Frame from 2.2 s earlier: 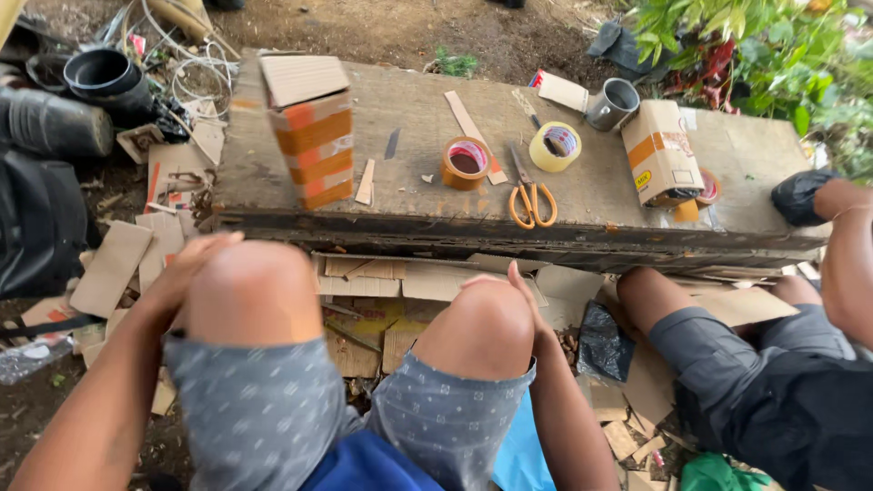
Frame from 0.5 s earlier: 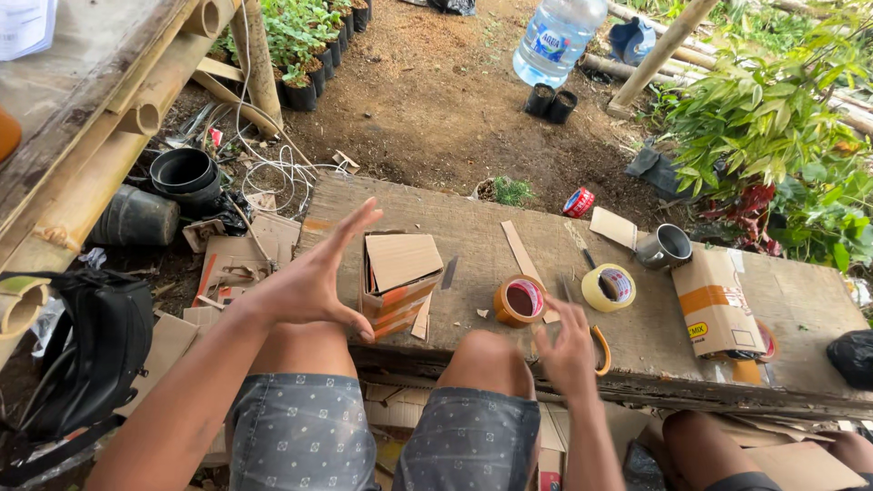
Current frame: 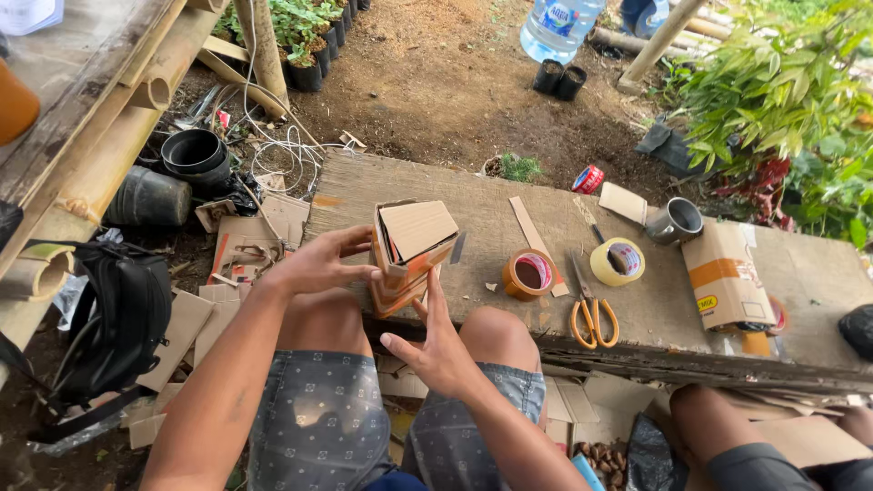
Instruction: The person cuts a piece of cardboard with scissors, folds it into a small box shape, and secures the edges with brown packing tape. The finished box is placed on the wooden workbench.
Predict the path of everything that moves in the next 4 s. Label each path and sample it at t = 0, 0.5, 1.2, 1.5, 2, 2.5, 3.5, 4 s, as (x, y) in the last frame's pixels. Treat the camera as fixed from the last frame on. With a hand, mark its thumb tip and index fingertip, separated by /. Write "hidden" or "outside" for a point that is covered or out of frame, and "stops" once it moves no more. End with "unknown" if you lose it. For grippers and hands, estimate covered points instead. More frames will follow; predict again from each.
tall cardboard box with brown tape bands: (412, 254) (393, 278) (404, 280) (408, 266) (390, 278) (390, 266) (399, 271) (415, 271)
left hand: (378, 277)/(383, 227) (384, 331)/(367, 250) (392, 334)/(397, 245) (405, 313)/(401, 255) (390, 322)/(395, 263) (388, 321)/(382, 261) (391, 310)/(387, 255) (400, 322)/(393, 266)
right hand: (383, 338)/(436, 262) (382, 344)/(412, 269) (426, 339)/(422, 246) (446, 324)/(456, 228) (426, 325)/(439, 251) (429, 316)/(438, 249) (428, 312)/(441, 251) (455, 285)/(445, 248)

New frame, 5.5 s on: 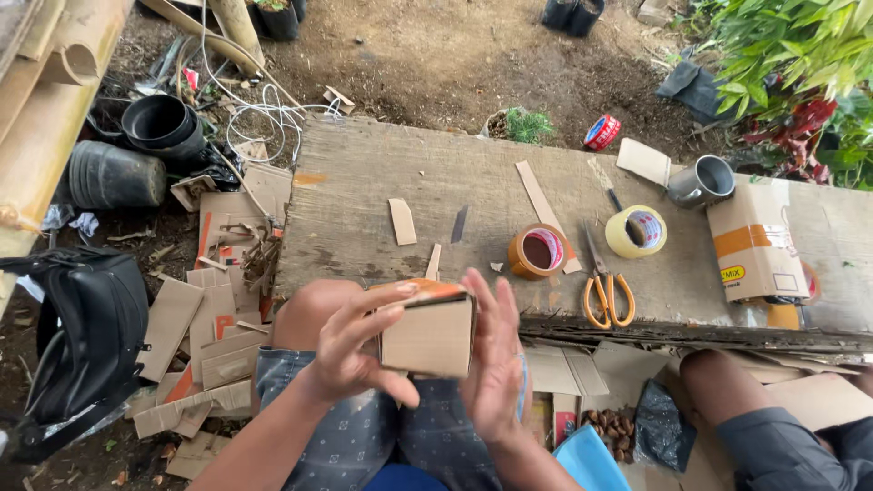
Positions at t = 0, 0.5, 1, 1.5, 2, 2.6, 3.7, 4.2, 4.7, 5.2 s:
tall cardboard box with brown tape bands: (427, 331) (408, 281) (414, 259) (394, 262) (409, 266) (408, 280) (408, 284) (408, 285) (400, 286) (400, 286)
left hand: (412, 403)/(400, 303) (410, 312)/(389, 255) (409, 298)/(388, 224) (383, 293)/(374, 218) (397, 294)/(384, 238) (395, 307)/(381, 245) (394, 316)/(385, 248) (393, 318)/(382, 250) (321, 283)/(310, 226) (326, 377)/(292, 342)
right hand: (517, 357)/(502, 276) (440, 275)/(439, 226) (443, 261)/(443, 220) (421, 270)/(430, 229) (438, 271)/(446, 217) (457, 276)/(452, 225) (447, 274)/(449, 235) (439, 276)/(447, 236) (527, 245)/(520, 244) (527, 282)/(537, 264)

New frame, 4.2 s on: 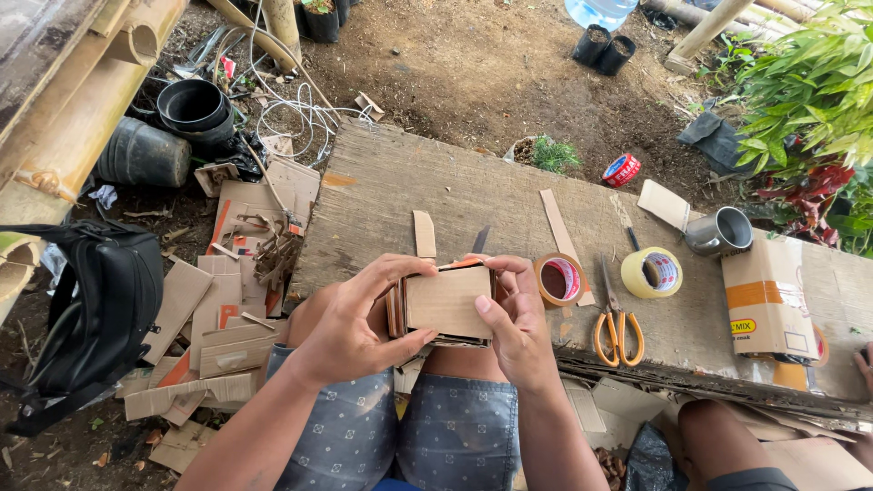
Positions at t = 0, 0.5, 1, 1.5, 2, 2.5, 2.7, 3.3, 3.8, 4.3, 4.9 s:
brown packing tape roll: (557, 280) (553, 281) (563, 281) (627, 344) (641, 367) (632, 361) (582, 352) (524, 455) (522, 443) (550, 294) (531, 295)
left hand: (432, 336)/(430, 268) (365, 294)/(359, 236) (366, 389)/(340, 351) (595, 436)/(573, 332) (560, 424)/(540, 350) (548, 416)/(578, 395) (535, 427)/(574, 407) (534, 468)/(539, 457) (384, 359)/(386, 350) (310, 263)/(314, 258) (315, 270)/(319, 267)
right hand: (478, 299)/(488, 261) (560, 277)/(553, 275) (554, 313)/(565, 297) (566, 352)/(586, 345) (569, 365)/(594, 364) (564, 387)/(599, 376) (548, 395)/(581, 378) outside/(526, 455) outside/(533, 453) (570, 276)/(574, 287) (556, 277)/(559, 281)

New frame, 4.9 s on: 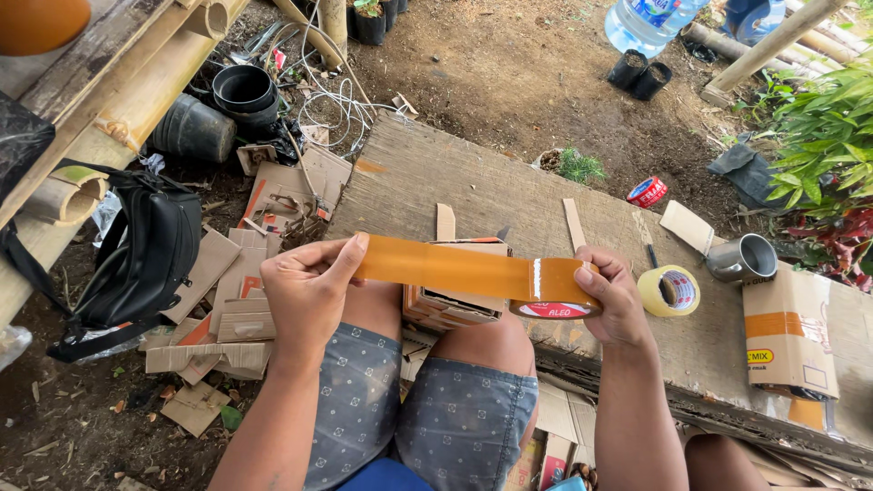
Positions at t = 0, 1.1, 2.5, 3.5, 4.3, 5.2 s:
tall cardboard box with brown tape bands: (456, 295) (458, 280) (500, 286) (485, 303) (470, 291) (473, 276)
brown packing tape roll: (557, 288) (540, 290) (541, 307) (546, 320) (548, 295) (516, 307)
left hand: (358, 236)/(360, 236) (410, 263)/(394, 275) (513, 321)/(533, 252) (505, 292)/(527, 285) (517, 331)/(543, 254) (485, 316)/(512, 269)
right hand: (583, 272)/(586, 278) (570, 278)/(560, 286) (569, 297)/(548, 298) (548, 301)/(562, 320) (517, 298)/(524, 287) (501, 286)/(515, 302)

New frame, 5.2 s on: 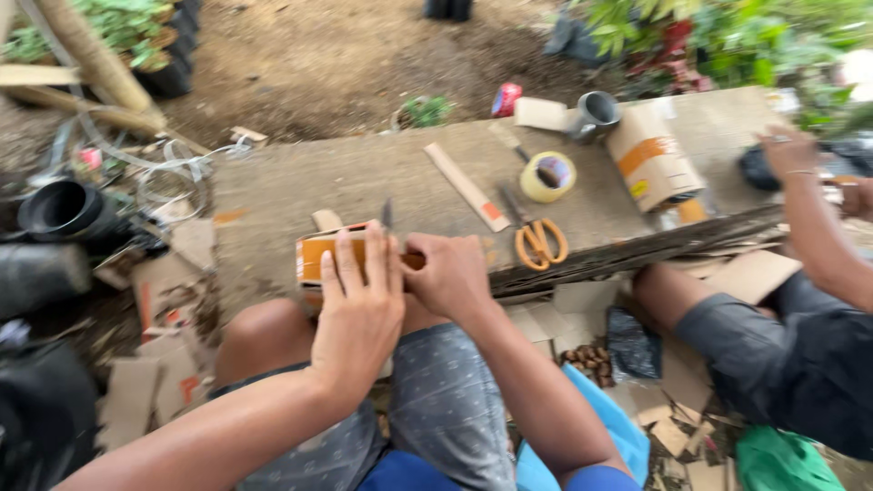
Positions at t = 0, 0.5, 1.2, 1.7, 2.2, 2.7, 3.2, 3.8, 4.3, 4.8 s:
tall cardboard box with brown tape bands: (341, 262) (334, 268) (341, 225) (350, 227) (346, 229) (342, 220) (345, 230) (343, 226) (336, 225) (345, 230)
brown packing tape roll: (413, 266) (414, 291) (369, 312) (372, 318) (358, 316) (359, 302) (364, 302) (376, 294) (395, 282) (380, 308)
small dark cutter blade: (386, 214) (386, 214) (386, 214) (386, 214) (386, 214) (386, 214) (386, 214) (386, 214) (386, 214) (443, 213)
left hand: (383, 289)/(385, 236) (367, 290)/(369, 239) (362, 262)/(290, 172) (376, 272)/(322, 178) (361, 273)/(332, 186) (359, 265)/(336, 194) (361, 273)/(318, 169) (370, 255)/(308, 182) (371, 246)/(300, 180) (359, 281)/(300, 207)
right hand: (388, 255)/(413, 262) (409, 260)/(406, 271) (386, 317)/(377, 313) (369, 321)/(372, 315) (389, 204)/(379, 172) (434, 225)/(404, 212) (427, 226)/(435, 218) (426, 235)/(432, 235) (437, 245)/(424, 256) (456, 217)/(450, 210)

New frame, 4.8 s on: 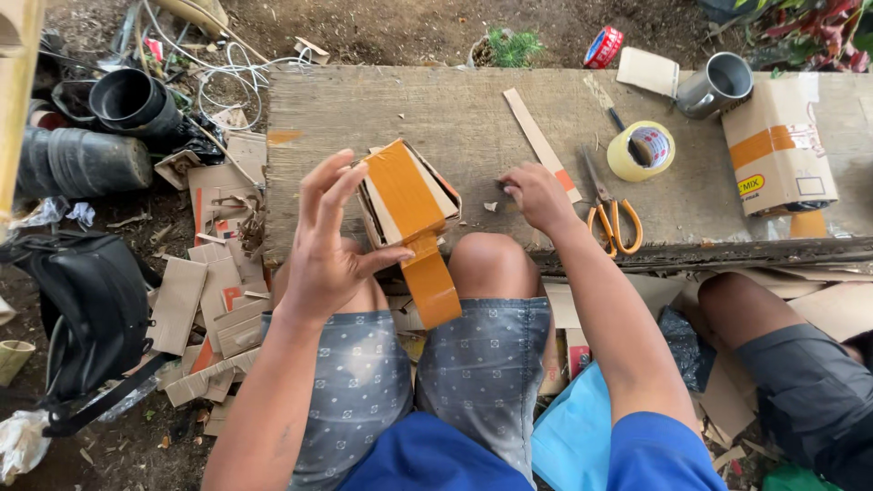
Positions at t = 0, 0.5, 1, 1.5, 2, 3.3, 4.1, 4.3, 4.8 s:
tall cardboard box with brown tape bands: (405, 198) (405, 197) (398, 202) (398, 202) (398, 202) (389, 213) (418, 257) (418, 260) (414, 263)
brown packing tape roll: (432, 291) (414, 297) (412, 296) (422, 296) (425, 298) (329, 307) (365, 372) (372, 370) (385, 348)
small dark cutter blade: (503, 185) (510, 206) (483, 223) (431, 255) hidden (516, 226) hidden hidden hidden
left hand: (412, 256)/(361, 166) (383, 244)/(358, 175) (423, 316)/(394, 270) (440, 328)/(413, 261) (452, 325)/(420, 257) (332, 303)/(350, 183) (378, 391)/(370, 235) (390, 388)/(372, 237) (408, 379)/(383, 253)
right hand: (513, 189)/(507, 180) (510, 195)/(519, 191) (487, 268)/(474, 256) (476, 260)/(466, 255) (454, 255)/(465, 196) (410, 260)/(410, 196) (453, 290)/(443, 213) (425, 296)/(434, 219) (432, 286)/(416, 230)

